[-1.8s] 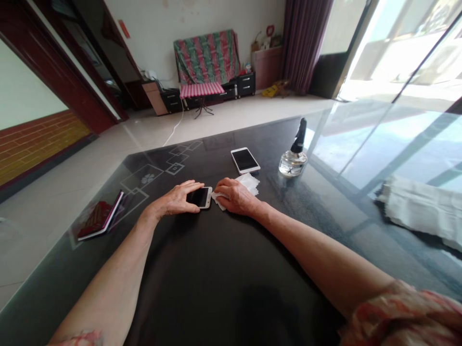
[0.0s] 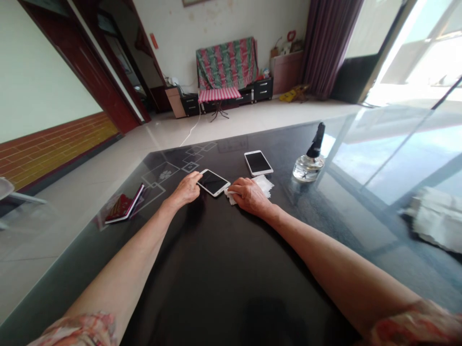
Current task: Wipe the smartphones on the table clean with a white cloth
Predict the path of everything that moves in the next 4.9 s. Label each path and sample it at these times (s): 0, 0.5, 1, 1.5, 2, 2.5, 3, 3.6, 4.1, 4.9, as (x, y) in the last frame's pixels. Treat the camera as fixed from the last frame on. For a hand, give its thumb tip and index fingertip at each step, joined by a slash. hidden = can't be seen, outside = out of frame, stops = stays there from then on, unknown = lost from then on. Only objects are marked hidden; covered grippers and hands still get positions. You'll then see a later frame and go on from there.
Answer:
left hand: (197, 188)/(205, 174) (211, 197)/(202, 172) (213, 196)/(205, 170) (214, 196)/(204, 171) (216, 200)/(228, 176) (210, 205)/(222, 184) (211, 204)/(223, 185) (211, 201)/(224, 181) stops
right hand: (233, 194)/(228, 194) (233, 194)/(227, 194) (233, 193)/(228, 192) (232, 196)/(227, 195) (232, 192)/(229, 193) (226, 198)/(224, 200) (225, 199)/(223, 201) (224, 196)/(222, 198) (223, 193)/(224, 194) (225, 189)/(228, 190)

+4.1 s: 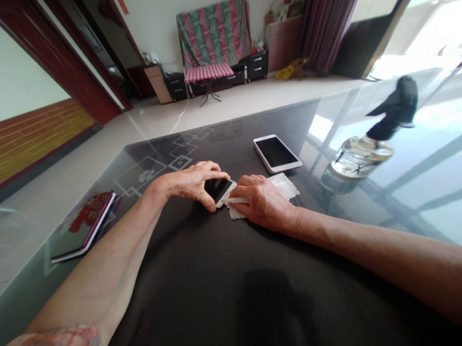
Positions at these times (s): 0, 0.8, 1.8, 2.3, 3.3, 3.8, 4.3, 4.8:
white smartphone with black screen: (216, 188) (216, 187) (216, 187) (216, 187) (211, 192) (204, 197) (192, 206) (191, 207)
small white cloth: (277, 190) (278, 187) (276, 187) (273, 187) (285, 184) stops
left hand: (214, 210)/(230, 180) (214, 209)/(230, 179) (214, 209)/(230, 179) (214, 209)/(230, 179) (208, 211)/(224, 182) (218, 215)/(218, 185) (206, 181)/(182, 184) (164, 212)/(206, 192)
right hand: (230, 202)/(231, 201) (232, 195)/(237, 196) (229, 198)/(233, 198) (229, 202)/(231, 201) (243, 174)/(241, 175) (240, 174)/(239, 174) stops

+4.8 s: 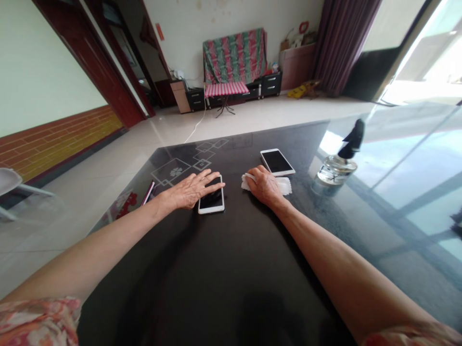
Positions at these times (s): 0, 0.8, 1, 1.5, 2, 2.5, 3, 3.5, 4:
white smartphone with black screen: (212, 195) (217, 187) stops
small white cloth: (279, 185) (270, 184) (269, 185) (267, 185) (266, 189) (265, 189) (267, 189) (269, 190) (271, 190)
left hand: (193, 196)/(223, 185) (220, 200)/(227, 179) stops
right hand: (248, 176)/(247, 176) (239, 186)/(236, 184) (237, 189)/(234, 188) (234, 192)/(233, 194) (233, 192)/(233, 195) (230, 194)/(231, 195) (232, 191)/(234, 194) (235, 188)/(235, 192) (236, 186)/(236, 187)

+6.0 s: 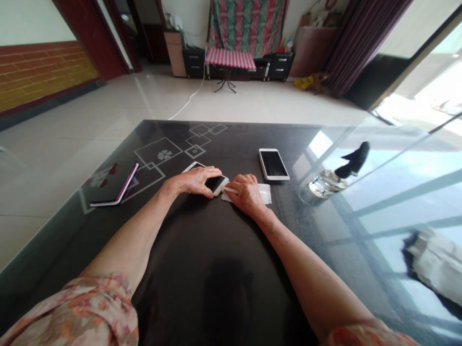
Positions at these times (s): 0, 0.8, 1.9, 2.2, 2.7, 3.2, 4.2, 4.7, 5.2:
white smartphone with black screen: (208, 180) (208, 181) (209, 181) (211, 180) (211, 180) (205, 179) (214, 170) (220, 168) (264, 154)
small white cloth: (260, 193) (263, 193) (264, 192) (262, 195) (247, 218) stops
left hand: (211, 195)/(223, 176) (212, 195)/(224, 176) (213, 195)/(223, 175) (216, 194)/(222, 170) (214, 195)/(221, 166) (184, 158)/(187, 155) (197, 167)/(198, 161) (213, 170)/(209, 160) (253, 158)/(255, 150)
right hand: (225, 190)/(225, 190) (232, 183)/(231, 181) (234, 182)/(233, 180) (230, 189)/(229, 187) (232, 229)/(226, 199) (219, 194)/(218, 171) (216, 184)/(227, 168) (220, 180)/(233, 173) (259, 162)/(273, 162)

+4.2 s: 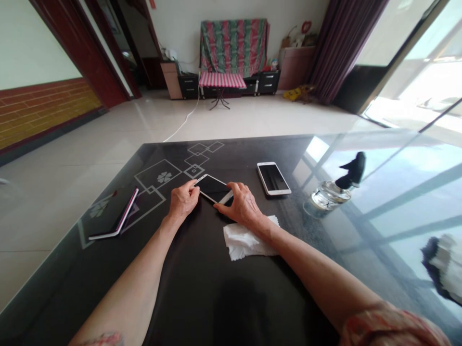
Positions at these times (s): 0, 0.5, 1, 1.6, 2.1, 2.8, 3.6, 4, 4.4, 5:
white smartphone with black screen: (214, 189) (219, 187) (262, 169) (274, 172) stops
left hand: (196, 188)/(197, 181) (212, 189)/(208, 179) (252, 173)/(253, 165) (264, 174)/(266, 166) (262, 176)/(266, 169) (262, 177)/(263, 171) (263, 179)/(266, 172) (263, 179)/(266, 172) (263, 179)/(265, 172) (242, 191)/(247, 180)
right hand: (217, 205)/(226, 186) (221, 200)/(233, 192) (258, 178)/(272, 176) (270, 185)/(284, 183) (269, 187)/(282, 184) (268, 191)/(281, 183) (269, 190)/(282, 179) (269, 188)/(283, 180) (268, 189)/(282, 179) (266, 191)/(279, 175)

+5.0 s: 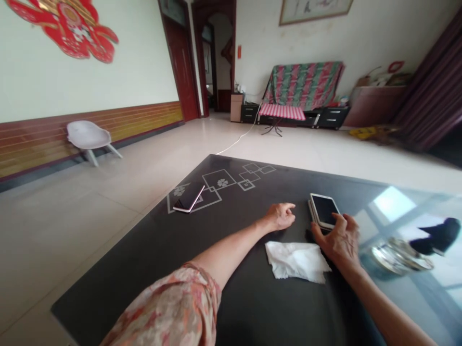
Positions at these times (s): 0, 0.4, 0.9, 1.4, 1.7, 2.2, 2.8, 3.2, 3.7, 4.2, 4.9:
small white cloth: (297, 261) (297, 261) (297, 261) (297, 261) (297, 261) (297, 261) (274, 255) (271, 255) (277, 228) (272, 228) (264, 208)
dark blue smartphone with pink edge: (189, 197) (192, 193) (192, 195) (193, 193) (207, 195) (245, 218) (258, 223) (257, 223) (268, 224) (266, 223) (266, 230)
left hand: (290, 215)/(296, 207) (197, 201)/(189, 189) (192, 206)/(182, 194) (191, 205)/(181, 192) (202, 209)/(197, 193) (240, 231)/(236, 211) (259, 240)/(248, 219) (259, 239)/(248, 219) (273, 246)/(258, 216) (272, 249)/(259, 212) (272, 249)/(255, 209)
right hand: (315, 224)/(333, 213) (280, 208)/(275, 201) (208, 193)/(205, 184) (204, 187)/(202, 179) (225, 190)/(222, 181) (278, 227)/(272, 222) (267, 259)/(271, 249) (274, 252)/(271, 247) (287, 229)/(283, 222) (269, 230)/(269, 227) (265, 206)/(266, 208)

